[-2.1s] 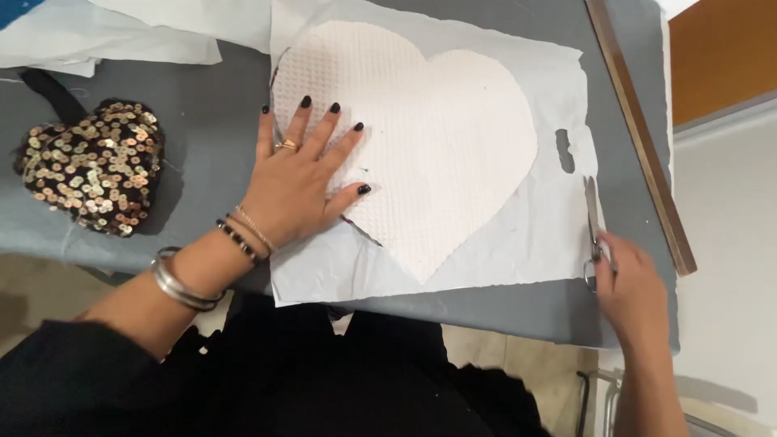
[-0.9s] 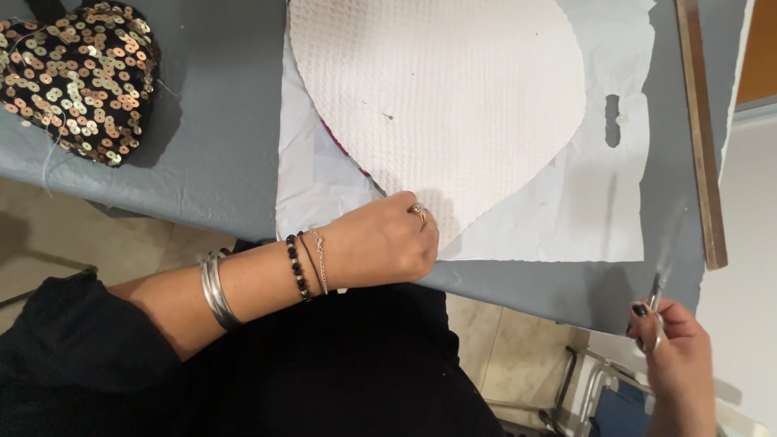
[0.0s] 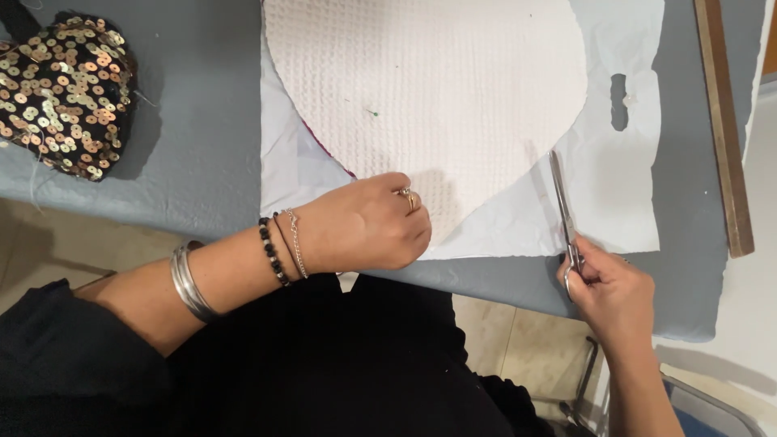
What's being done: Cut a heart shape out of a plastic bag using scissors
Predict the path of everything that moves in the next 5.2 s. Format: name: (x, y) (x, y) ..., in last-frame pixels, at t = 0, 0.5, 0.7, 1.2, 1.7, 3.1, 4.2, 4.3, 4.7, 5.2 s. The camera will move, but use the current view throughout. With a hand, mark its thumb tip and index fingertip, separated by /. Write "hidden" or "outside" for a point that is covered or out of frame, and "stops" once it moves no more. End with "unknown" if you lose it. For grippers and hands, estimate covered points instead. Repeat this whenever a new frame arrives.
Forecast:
metal scissors: (568, 237) (568, 229) (591, 247) (386, 311) (394, 288) (314, 279) (228, 284) (247, 285) (253, 288) (275, 295)
white textured heart template: (425, 95) (425, 95) (425, 95) (425, 95) (425, 95) (425, 95) (425, 95) (425, 95) (425, 95) (413, 111)
white plastic bag: (592, 164) (592, 164) (592, 164) (578, 160) (581, 154) (561, 166) (553, 174) stops
left hand: (402, 203)/(387, 236) (401, 222)/(389, 238) (387, 250)/(389, 248) (380, 252)/(379, 252) (375, 264)/(376, 259) (353, 271)/(372, 258) (341, 299)/(359, 288) (341, 302)/(357, 289) (324, 306)/(337, 292) (332, 315)/(345, 305)
right hand: (575, 273)/(562, 244) (574, 267)/(564, 237) (576, 296)/(570, 291) (496, 366)/(509, 379) (476, 345)/(488, 351) (465, 323)/(490, 343) (438, 305)/(460, 322) (440, 305)/(464, 325) (438, 302)/(454, 316) (435, 302)/(456, 317)

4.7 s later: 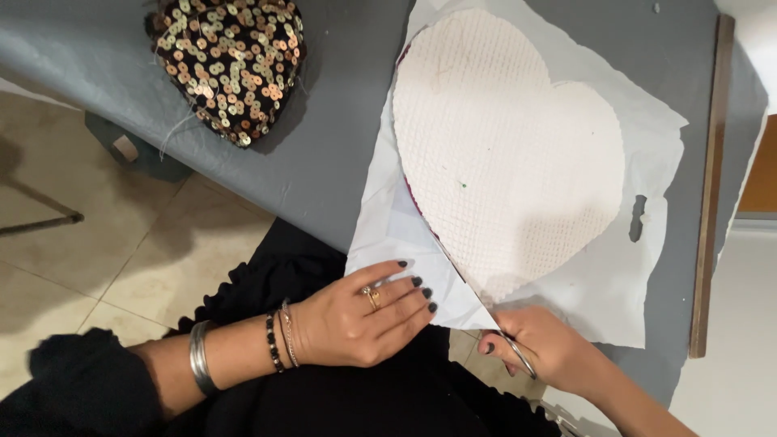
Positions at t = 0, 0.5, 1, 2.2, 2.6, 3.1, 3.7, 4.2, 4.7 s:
metal scissors: (484, 308) (483, 310) (482, 315) (470, 312) (473, 316) (472, 323) (474, 331) (467, 338) (458, 338)
white textured heart template: (505, 160) (502, 167) (499, 177) (500, 192) (503, 199) (501, 207) (511, 217) stops
white plastic bag: (613, 257) (617, 256) (621, 251) (627, 246) (631, 238) (633, 230) (641, 215) (640, 212) (640, 207)
left hand: (421, 324)/(426, 313) (427, 334)/(433, 327) (441, 362)/(447, 350) (400, 323)/(410, 315) (415, 345)/(430, 337) (432, 365)/(445, 354) (460, 386)/(467, 375) (400, 311)/(394, 302) (410, 298)/(398, 320)
right hand: (483, 341)/(487, 356) (475, 340)/(489, 358) (474, 347)/(493, 363) (465, 344)/(509, 362) (465, 354)/(517, 365) (464, 358)/(510, 368) (474, 372)/(507, 376) (465, 380)/(511, 376) (455, 377)/(479, 384)

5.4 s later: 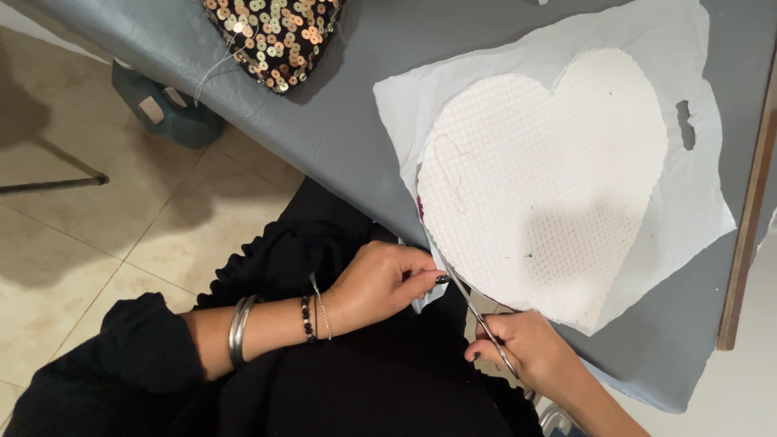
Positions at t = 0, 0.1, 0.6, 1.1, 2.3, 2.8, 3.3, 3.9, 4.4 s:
metal scissors: (475, 312) (472, 310) (464, 309) (460, 314) (454, 319) (473, 335) (470, 337) (476, 342) (478, 344)
white textured heart template: (544, 188) (543, 190) (543, 192) (552, 199) (568, 205) (595, 215) (605, 220) (611, 225) (616, 228)
white plastic bag: (685, 180) (682, 179) (678, 172) (687, 162) (699, 149) (724, 155) (734, 169) stops
left hand: (443, 275)/(406, 291) (441, 276)/(408, 293) (441, 285)/(411, 296) (447, 294)/(438, 302) (433, 271)/(408, 291) (469, 300)/(447, 314) (460, 294)/(439, 315) (465, 317)/(446, 333) (463, 298)/(420, 306)
right hand: (469, 347)/(476, 360) (468, 346)/(479, 358) (458, 346)/(468, 356) (449, 351)/(463, 362) (447, 357)/(456, 367) (461, 366)/(470, 378) (461, 373)/(471, 378) (469, 378)/(476, 389) (470, 380)/(477, 393)

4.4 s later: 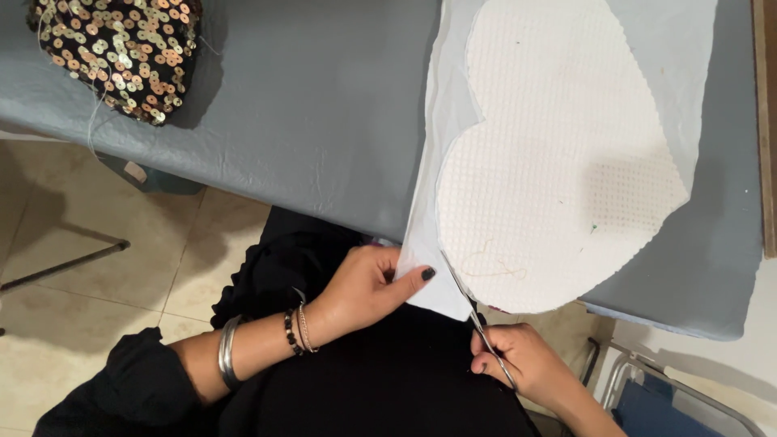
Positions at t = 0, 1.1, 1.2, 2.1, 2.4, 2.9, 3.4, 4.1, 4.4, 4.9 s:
metal scissors: (474, 316) (492, 319) (490, 321) (498, 325) (499, 325) (495, 322) (496, 318) (518, 341) (516, 334) (514, 350)
white textured heart template: (561, 158) (584, 172) (587, 173) (584, 180) (590, 179) (588, 181) (587, 186) (605, 193) stops
white plastic bag: (670, 55) (683, 73) (687, 75) (445, 74) (449, 74) (449, 69) (441, 68) (448, 84) (448, 86) (443, 103)
left hand: (429, 273)/(386, 292) (465, 273)/(423, 296) (463, 277)/(428, 301) (486, 308)/(455, 336) (484, 286)/(449, 305) (482, 295)/(468, 313) (489, 313)/(478, 329) (507, 282)/(476, 314) (512, 289)/(479, 324) (523, 308)/(488, 330)
right hand: (471, 355)/(482, 365) (479, 362)/(490, 379) (481, 362)/(493, 378) (490, 357)/(494, 376) (493, 362)/(509, 385) (494, 357)/(499, 379) (492, 359)/(491, 380) (507, 355)/(505, 391) (513, 363)/(503, 391) (513, 358)/(490, 385)

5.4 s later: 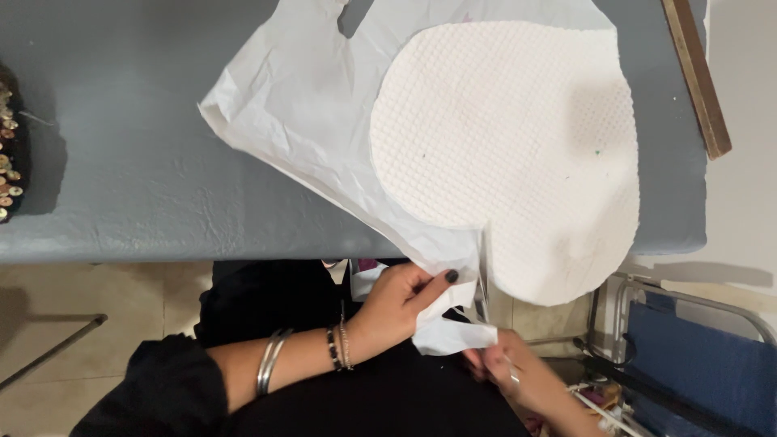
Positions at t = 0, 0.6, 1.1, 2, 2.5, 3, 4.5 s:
metal scissors: (484, 303) (501, 278) (475, 251) (442, 266) (430, 274) (408, 292) (591, 285)
white textured heart template: (515, 152) (450, 165) (426, 144) (417, 152) (416, 164) (421, 168) (444, 178)
white plastic bag: (322, 97) (349, 38) (323, 39) (314, 41) (308, 42) (313, 48) (340, 50)
left hand: (452, 279)/(434, 311) (373, 271)/(374, 297) (363, 264)/(382, 269) (359, 264)/(367, 291) (355, 271)/(365, 296) (363, 283)/(353, 323) (363, 300)/(373, 277)
right hand: (491, 343)/(479, 373) (529, 310)/(555, 312) (491, 275)/(527, 271) (458, 299)/(486, 306) (445, 310)/(465, 321) (404, 318)/(429, 332) (602, 347)/(574, 347)

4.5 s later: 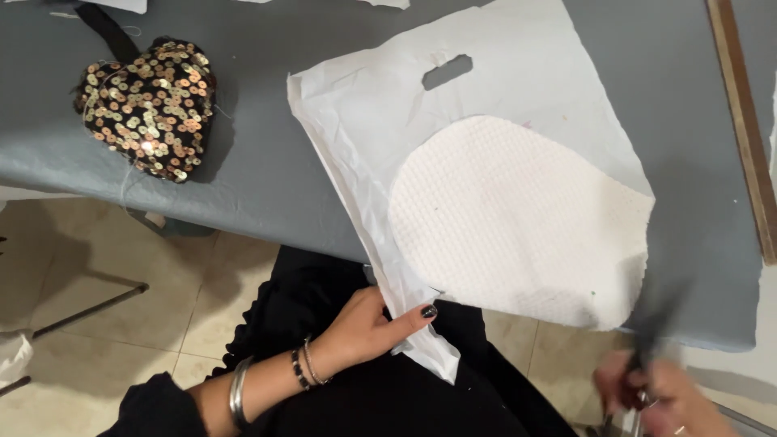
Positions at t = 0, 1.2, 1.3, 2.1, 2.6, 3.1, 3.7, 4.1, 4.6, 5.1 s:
metal scissors: (643, 352) (631, 365) (608, 371) (537, 369) (538, 375) (539, 374) (526, 364) (525, 356) (523, 360) (519, 341)
white textured heart template: (520, 226) (426, 181) (412, 166) (417, 158) (410, 154) (408, 154) (405, 153) (401, 153) (407, 157) (417, 157)
white plastic bag: (455, 106) (600, 135) (599, 132) (606, 143) (603, 140) (602, 141) (600, 138) (596, 133) (599, 135) (599, 120)
left hand: (429, 317)/(433, 300) (383, 120)/(372, 111) (374, 90)/(361, 78) (503, 283)/(508, 277) (509, 294)/(514, 273) (507, 285)/(507, 279) (514, 288)/(519, 280) (512, 275)/(517, 278) (519, 288)/(518, 285) (523, 289)/(515, 289)
right hand: (652, 411)/(616, 410) (618, 396)/(608, 428) (615, 411)/(577, 418) (536, 400)/(536, 423) (544, 407)/(539, 431) (544, 406)/(534, 428) (520, 394)/(516, 419) (520, 390)/(521, 424) (522, 385)/(516, 422) (508, 364)/(501, 384)

